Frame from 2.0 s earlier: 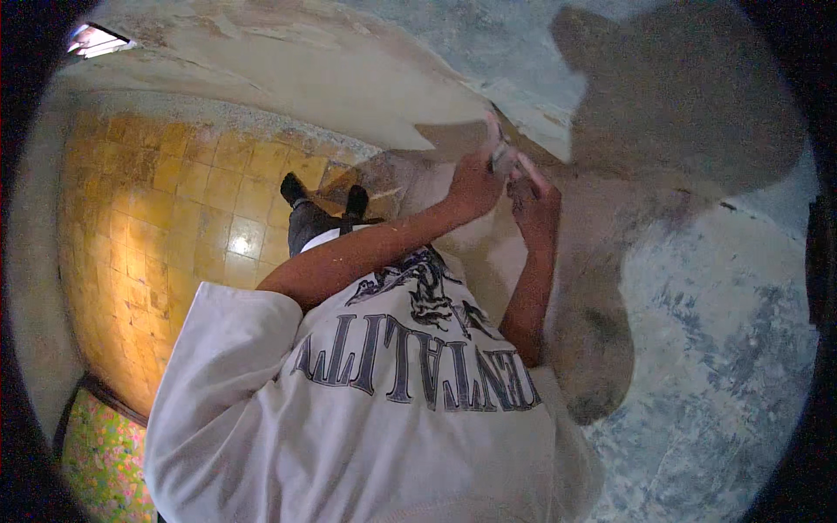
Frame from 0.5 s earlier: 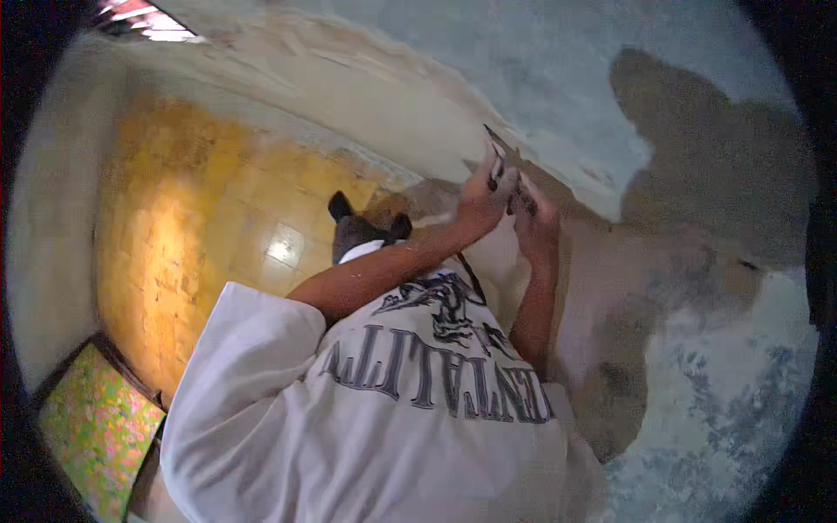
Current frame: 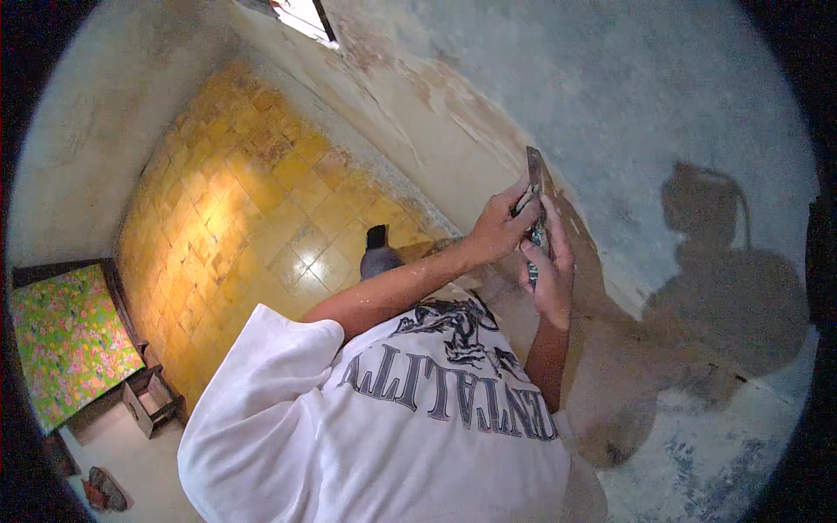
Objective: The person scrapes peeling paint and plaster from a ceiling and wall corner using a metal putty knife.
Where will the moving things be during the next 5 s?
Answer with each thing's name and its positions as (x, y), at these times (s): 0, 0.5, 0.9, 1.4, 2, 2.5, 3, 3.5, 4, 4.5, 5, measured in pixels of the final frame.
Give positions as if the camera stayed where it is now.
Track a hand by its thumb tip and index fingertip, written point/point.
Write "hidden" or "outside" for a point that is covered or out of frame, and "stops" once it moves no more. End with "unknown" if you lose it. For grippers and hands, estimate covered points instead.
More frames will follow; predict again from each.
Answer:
metal putty knife with patterned handle: (536, 220) (454, 143) (455, 151) (478, 145) (487, 157) (494, 135) (505, 143) (501, 132) (489, 159) (502, 161) (500, 151)
small folded gray sandpaper: (522, 201) (441, 125) (448, 126) (427, 113) (460, 149) (472, 149) (468, 143) (464, 137) (461, 132) (485, 126) (478, 118)
left hand: (540, 207)/(540, 181) (454, 125)/(460, 140) (464, 127)/(465, 148) (445, 112)/(450, 100) (458, 160)/(479, 117) (493, 159)/(482, 101) (491, 166)/(489, 112) (488, 159)/(491, 115) (473, 125)/(487, 140) (497, 119)/(513, 135) (488, 106)/(506, 126)
right hand: (529, 250)/(545, 204) (445, 162)/(468, 144) (446, 152)/(451, 151) (464, 167)/(486, 155) (473, 170)/(495, 150) (494, 154)/(508, 135) (508, 164)/(518, 152) (502, 154)/(511, 140) (478, 168)/(486, 163) (492, 179)/(499, 188) (495, 171)/(494, 183)

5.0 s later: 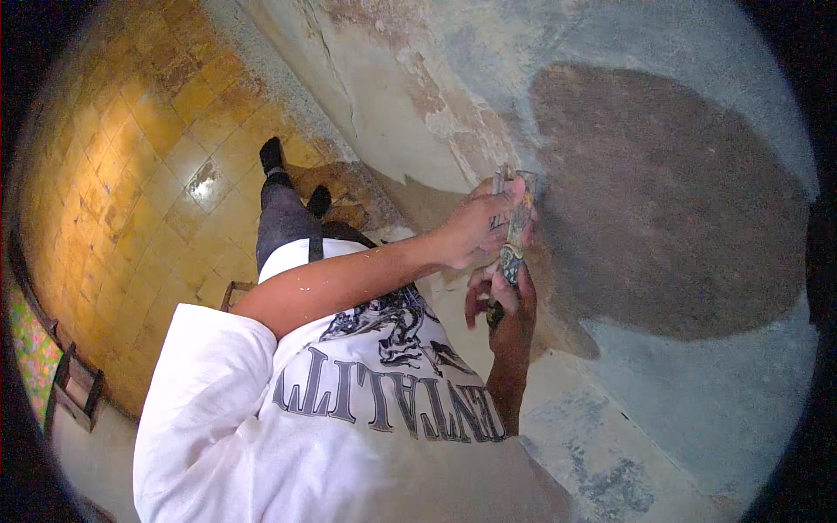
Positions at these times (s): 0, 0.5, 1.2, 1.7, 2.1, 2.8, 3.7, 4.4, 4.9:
metal putty knife with patterned handle: (513, 246) (509, 248) (514, 248) (507, 219) (520, 244) (518, 247) (518, 249) (513, 240) (514, 235)
small folded gray sandpaper: (498, 183) (498, 183) (497, 184) (485, 155) (498, 185) (497, 186) (498, 187) (487, 175) (490, 172)
left hand: (520, 181)/(527, 211) (520, 186)/(530, 210) (519, 184)/(526, 213) (508, 159)/(519, 190) (517, 181)/(530, 212) (517, 183)/(530, 218) (517, 188)/(531, 216) (509, 176)/(522, 201) (507, 167)/(523, 199)
right hand: (501, 273)/(490, 270) (485, 274)/(485, 275) (491, 272)/(491, 263) (486, 249)/(488, 249) (499, 282)/(524, 256) (504, 283)/(514, 257) (499, 296)/(511, 264) (503, 285)/(510, 261) (498, 276)/(509, 251)

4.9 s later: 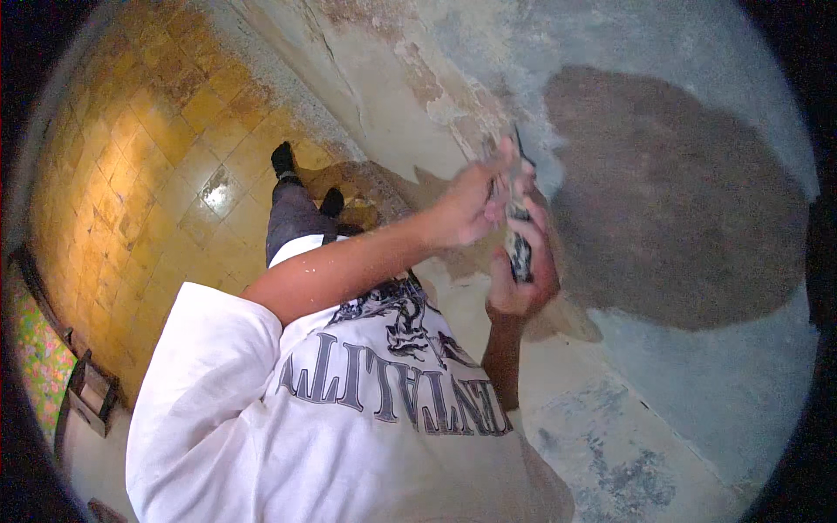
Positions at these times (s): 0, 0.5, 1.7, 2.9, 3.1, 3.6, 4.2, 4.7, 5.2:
metal putty knife with patterned handle: (517, 209) (507, 201) (457, 197) (398, 129) (413, 130) (404, 120) (416, 117) (396, 120) (403, 117)
small folded gray sandpaper: (489, 152) (484, 148) (475, 157) (443, 129) (444, 115) (433, 110) (434, 104) (428, 136) (423, 165)
left hand: (505, 145)/(523, 175) (495, 143)/(513, 168) (490, 185)/(478, 185) (436, 147)/(442, 150) (420, 146)/(435, 144) (412, 127)/(428, 135) (401, 127)/(421, 130) (364, 127)/(391, 145) (399, 131)/(415, 126)
right hand: (503, 250)/(511, 224) (491, 242)/(519, 198) (424, 217)/(479, 207) (445, 163)/(466, 176) (447, 137)/(461, 147) (451, 128)/(471, 150) (437, 151)/(449, 145) (384, 133)/(410, 119) (439, 147)/(450, 155)

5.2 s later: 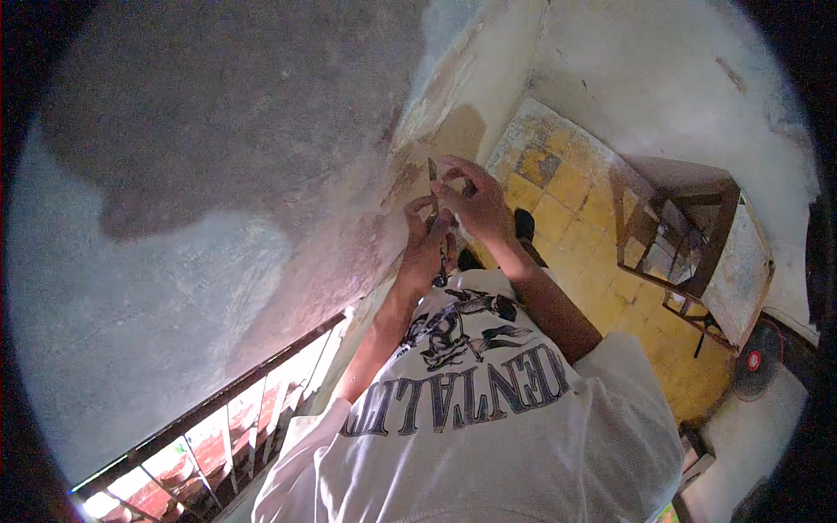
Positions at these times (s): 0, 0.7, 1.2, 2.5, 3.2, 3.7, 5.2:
metal putty knife with patterned handle: (435, 217) (420, 217) (424, 207) (419, 200) (424, 181) (428, 195) (424, 191)
small folded gray sandpaper: (466, 188) (468, 264) hidden hidden hidden hidden hidden
left hand: (447, 219)/(438, 203) (431, 219)/(423, 201) (434, 206)/(428, 192) (432, 202)/(430, 183) (423, 194)/(433, 183) (428, 195)/(437, 192) (431, 185)/(442, 183)
right hand: (447, 183)/(449, 168) (468, 259)/(451, 259) (434, 172)/(419, 187) (417, 186)/(426, 155) (423, 179)/(428, 155) (428, 179)/(427, 153) (430, 165)/(431, 146)

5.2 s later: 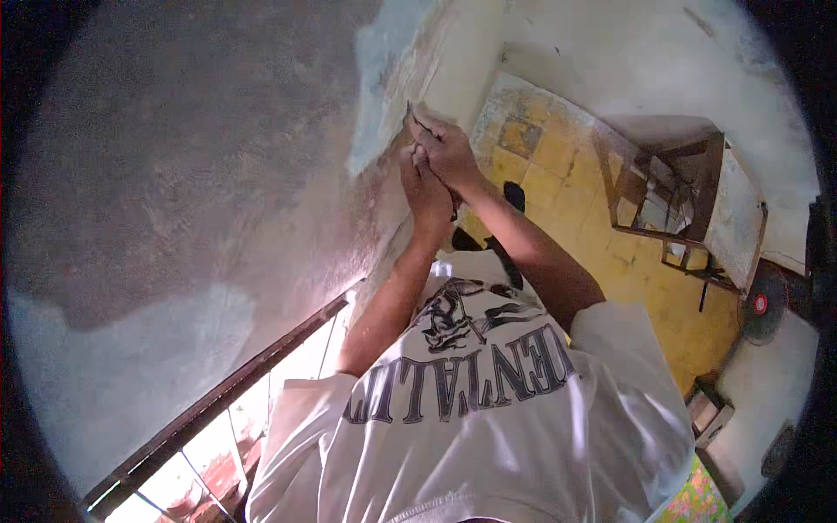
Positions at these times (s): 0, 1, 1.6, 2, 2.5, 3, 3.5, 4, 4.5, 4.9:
metal putty knife with patterned handle: (418, 150) (419, 140) (420, 124) (430, 130) (427, 137) (435, 104) (427, 91) (455, 55) (455, 79) (482, 119)
left hand: (426, 141)/(436, 140) (425, 135)/(432, 128) (430, 105)/(430, 95) (432, 129)/(436, 125) (434, 125)/(433, 115) (449, 86)/(441, 75) (452, 73)/(455, 70) (465, 56)/(462, 56) (461, 88)/(456, 86) (468, 122)/(456, 124)
right hand: (422, 124)/(419, 107) (418, 115)/(419, 100) (428, 93)/(425, 85) (429, 110)/(424, 108) (431, 113)/(427, 115) (438, 84)/(430, 90) (440, 62)/(438, 71) (450, 40)/(441, 44) (454, 69)/(440, 65) (472, 105)/(458, 117)

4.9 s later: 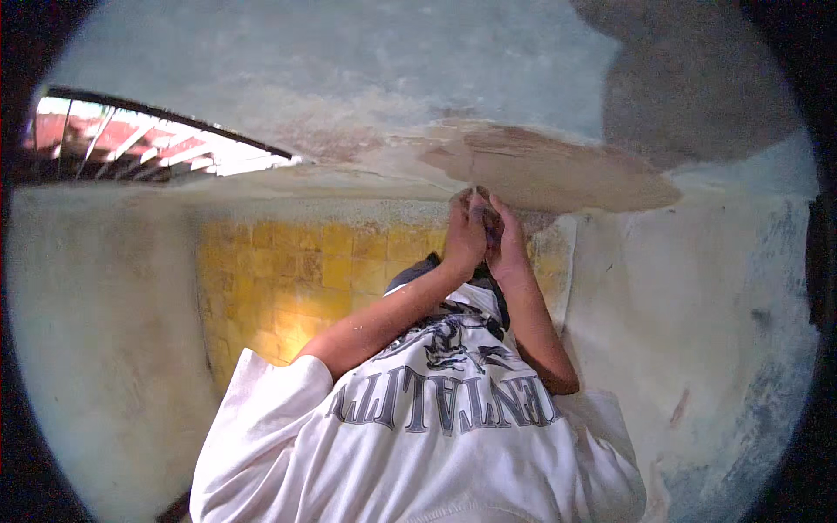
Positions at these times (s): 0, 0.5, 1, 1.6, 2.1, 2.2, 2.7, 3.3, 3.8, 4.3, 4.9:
metal putty knife with patterned handle: (487, 216) (461, 214) (485, 215) (488, 203) (498, 201) (502, 201) (492, 191) (501, 183) (495, 192) stops
left hand: (478, 204)/(476, 195) (462, 221)/(469, 213) (488, 207)/(502, 209) (481, 187)/(451, 172) (478, 184)/(449, 171) (483, 182)/(455, 168) (479, 175)/(452, 156) (489, 172)/(455, 158) (478, 175)/(448, 157) stops
right hand: (493, 203)/(482, 194) (465, 225)/(466, 220) (500, 232)/(494, 204) (500, 225)/(490, 188) (504, 224)/(497, 191) (506, 221)/(499, 190) (497, 217)/(485, 185) (509, 198)/(496, 175) (498, 207)/(489, 178) stops

